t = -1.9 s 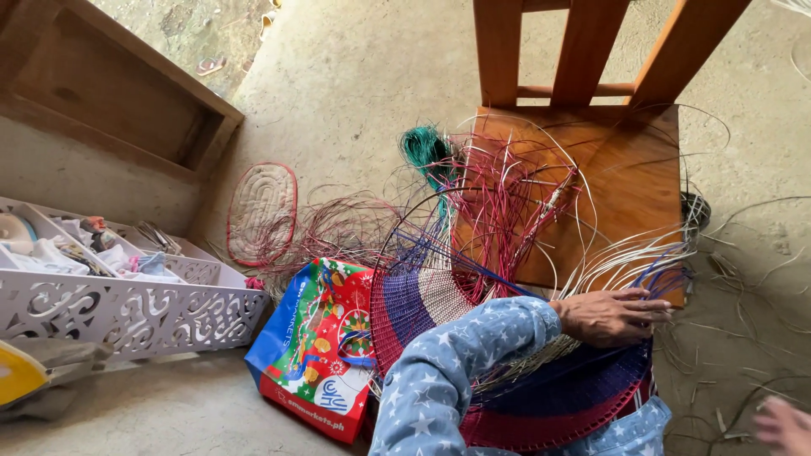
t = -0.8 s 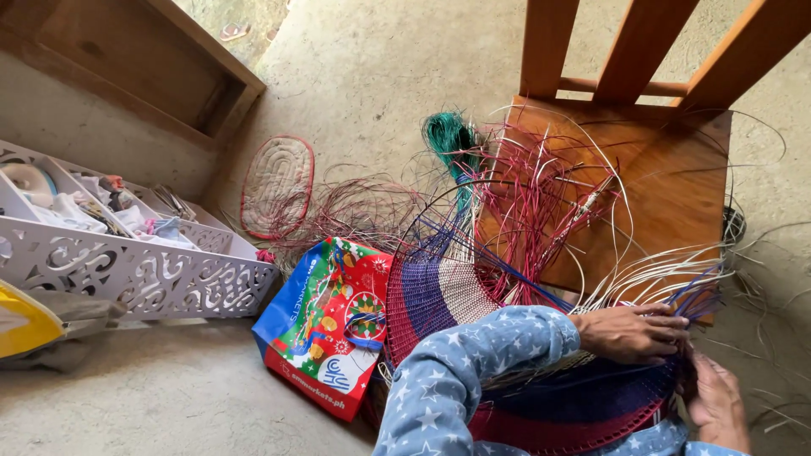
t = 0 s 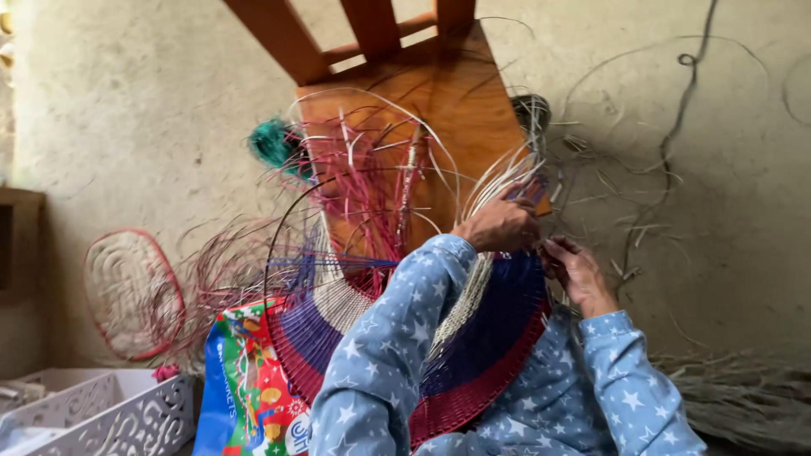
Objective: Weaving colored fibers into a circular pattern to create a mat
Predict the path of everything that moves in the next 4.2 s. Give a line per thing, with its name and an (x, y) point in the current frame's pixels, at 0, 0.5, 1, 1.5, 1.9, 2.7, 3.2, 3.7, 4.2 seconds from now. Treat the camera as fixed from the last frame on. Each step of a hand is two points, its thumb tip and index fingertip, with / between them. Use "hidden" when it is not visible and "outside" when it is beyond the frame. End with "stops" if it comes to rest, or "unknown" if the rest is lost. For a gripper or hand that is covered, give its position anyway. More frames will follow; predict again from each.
red, blue and cream woven mat: (405, 332) (400, 323) (391, 317) (389, 314) (393, 316) (395, 318) (393, 316) (395, 316) (400, 315)
left hand: (535, 241)/(529, 235) (536, 254)/(524, 249) (522, 261)/(519, 248) (536, 224)/(527, 227) (518, 234)/(510, 235) (527, 243)/(523, 244) (528, 256)/(519, 242) (525, 246)/(520, 234) (535, 238)/(531, 235)
right hand: (546, 244)/(546, 243) (541, 255)/(542, 257) (525, 269)/(531, 253) (528, 275)/(529, 262) (530, 272)/(532, 258) (623, 169)/(613, 159) (532, 256)/(533, 244) (540, 255)/(539, 262) (596, 198)/(587, 196)

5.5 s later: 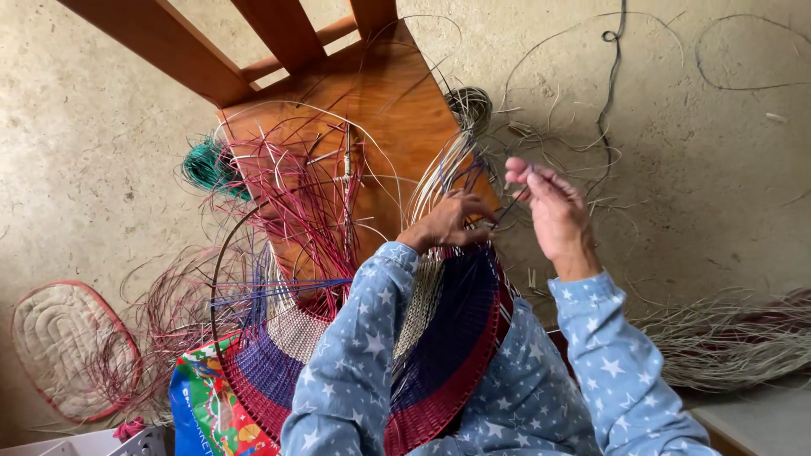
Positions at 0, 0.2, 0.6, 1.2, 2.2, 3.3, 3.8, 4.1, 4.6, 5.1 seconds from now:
red, blue and cream woven mat: (359, 334) (353, 334) (358, 333) (358, 343) (375, 338) (392, 382) (411, 342) stops
left hand: (492, 238)/(490, 228) (489, 235)/(486, 234) (462, 260)/(457, 260) (334, 317)/(333, 319) (250, 344)/(249, 343) (299, 365)/(296, 358) (466, 240)/(456, 241) (463, 226)/(456, 228) (474, 207)/(466, 223) (465, 225)/(464, 223)
right hand: (530, 178)/(521, 174) (509, 208)/(510, 190) (482, 262)/(484, 240) (484, 257)/(489, 236) (483, 240)/(482, 225) (434, 296)/(445, 270) (416, 364)/(417, 351) (416, 360)/(417, 347) (418, 356)/(418, 343) (414, 353)/(415, 348)

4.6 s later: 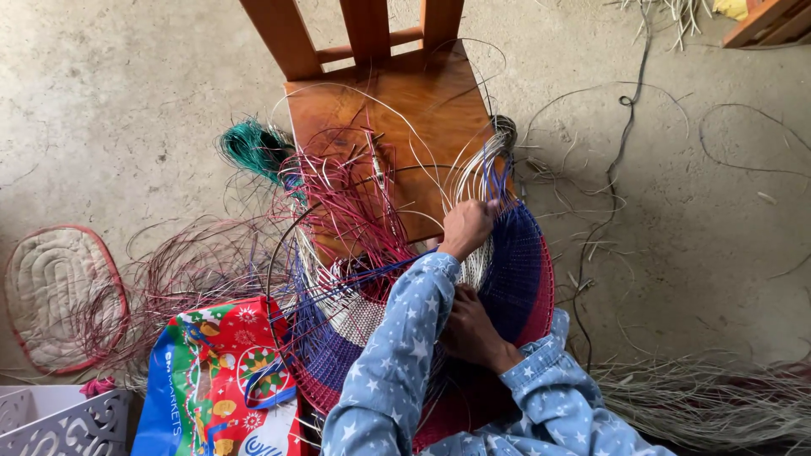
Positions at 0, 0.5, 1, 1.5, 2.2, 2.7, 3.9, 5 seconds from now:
red, blue and cream woven mat: (418, 310) (420, 311) (421, 320) (415, 320) (413, 315) (407, 311) (437, 307) (416, 310)
left hand: (497, 206)/(485, 222) (483, 224)/(481, 223) (343, 266)/(344, 266) (342, 273)/(342, 272) (338, 276)/(337, 276) (336, 275)/(337, 276) (345, 274)/(347, 276) (332, 284)/(337, 284)
right hand: (428, 326)/(429, 315) (431, 317)/(430, 314) (424, 319)/(420, 314) (409, 298)/(406, 294) (309, 220)/(303, 217) (334, 266)/(331, 263) (349, 273)/(347, 272) (342, 276)/(338, 273)

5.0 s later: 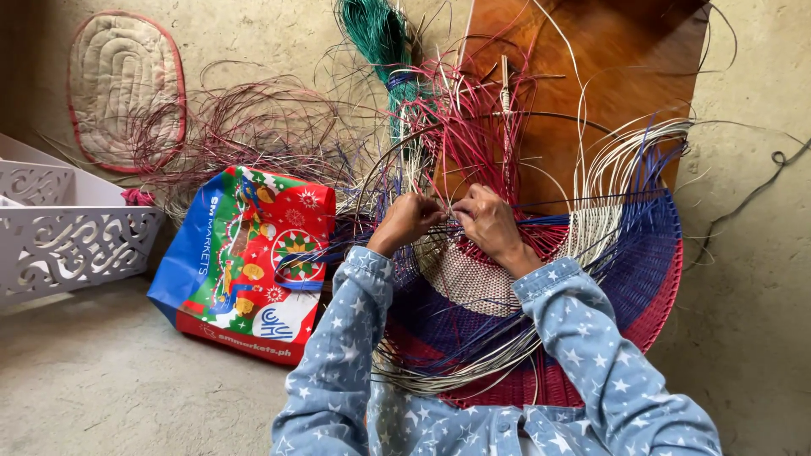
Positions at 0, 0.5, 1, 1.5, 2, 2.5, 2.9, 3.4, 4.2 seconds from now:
left hand: (441, 218)/(442, 219) (437, 216)/(437, 216) (446, 205)/(445, 207) (448, 204)/(444, 214) (445, 211)/(442, 211) (454, 213)/(453, 215) (454, 208)/(453, 209) (460, 212)/(459, 208) (459, 227)/(457, 228)
right hand: (457, 215)/(455, 211) (460, 229)/(463, 227) (461, 209)/(456, 204) (456, 209)/(455, 203) (457, 212)/(454, 204) (456, 212)/(455, 203) (459, 208)/(460, 205) (486, 207)/(487, 202) (470, 217)/(470, 213)

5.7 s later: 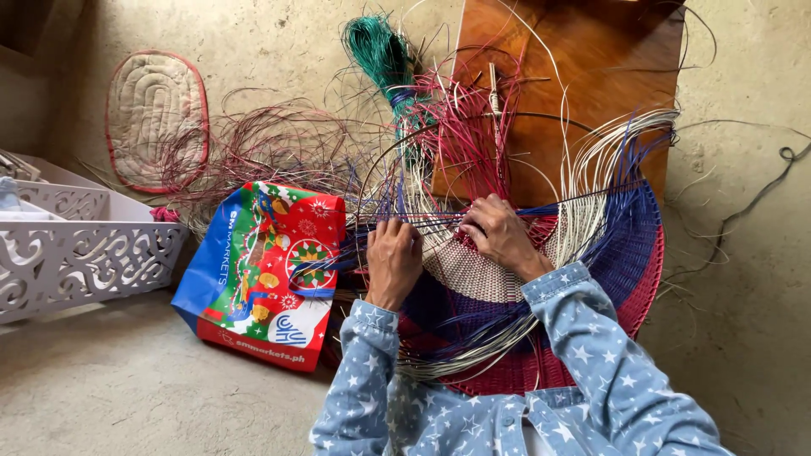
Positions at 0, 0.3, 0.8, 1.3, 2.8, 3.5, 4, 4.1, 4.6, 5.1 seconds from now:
left hand: (419, 240)/(416, 238) (446, 236)/(444, 232) (448, 233)/(439, 238) (451, 231)/(442, 234) (497, 221)/(497, 218) (472, 224)/(471, 225) (467, 222)/(467, 223) (461, 224)/(460, 225) (441, 235)/(440, 234) (441, 227)/(443, 223)
right hand: (463, 227)/(464, 225) (462, 228)/(463, 226) (460, 229)/(462, 227) (460, 227)/(464, 224) (444, 318)/(440, 291) (462, 270)/(463, 271) (466, 260)/(462, 256) (468, 255)/(462, 249) (468, 224)/(463, 217) (465, 218)/(467, 214)

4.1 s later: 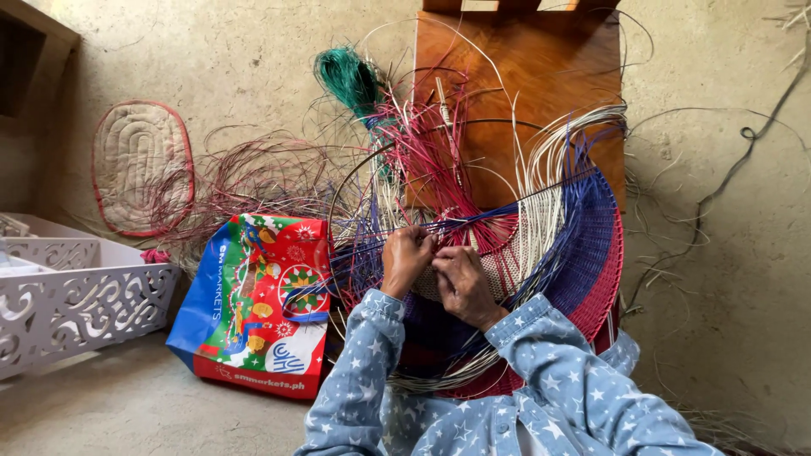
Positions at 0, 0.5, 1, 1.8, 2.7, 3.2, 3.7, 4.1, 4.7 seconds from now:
left hand: (432, 239)/(432, 241) (411, 252)/(410, 251) (413, 245)/(414, 240) (422, 244)/(418, 236) (423, 252)/(425, 244) (415, 241)/(416, 236) stops
right hand: (439, 270)/(432, 264) (435, 239)/(431, 233) (435, 234)/(435, 230) (429, 240)/(431, 238) (435, 253)/(437, 255) (433, 239)/(431, 237) (436, 231)/(435, 229) (433, 230)/(431, 227) (429, 229)/(426, 227)

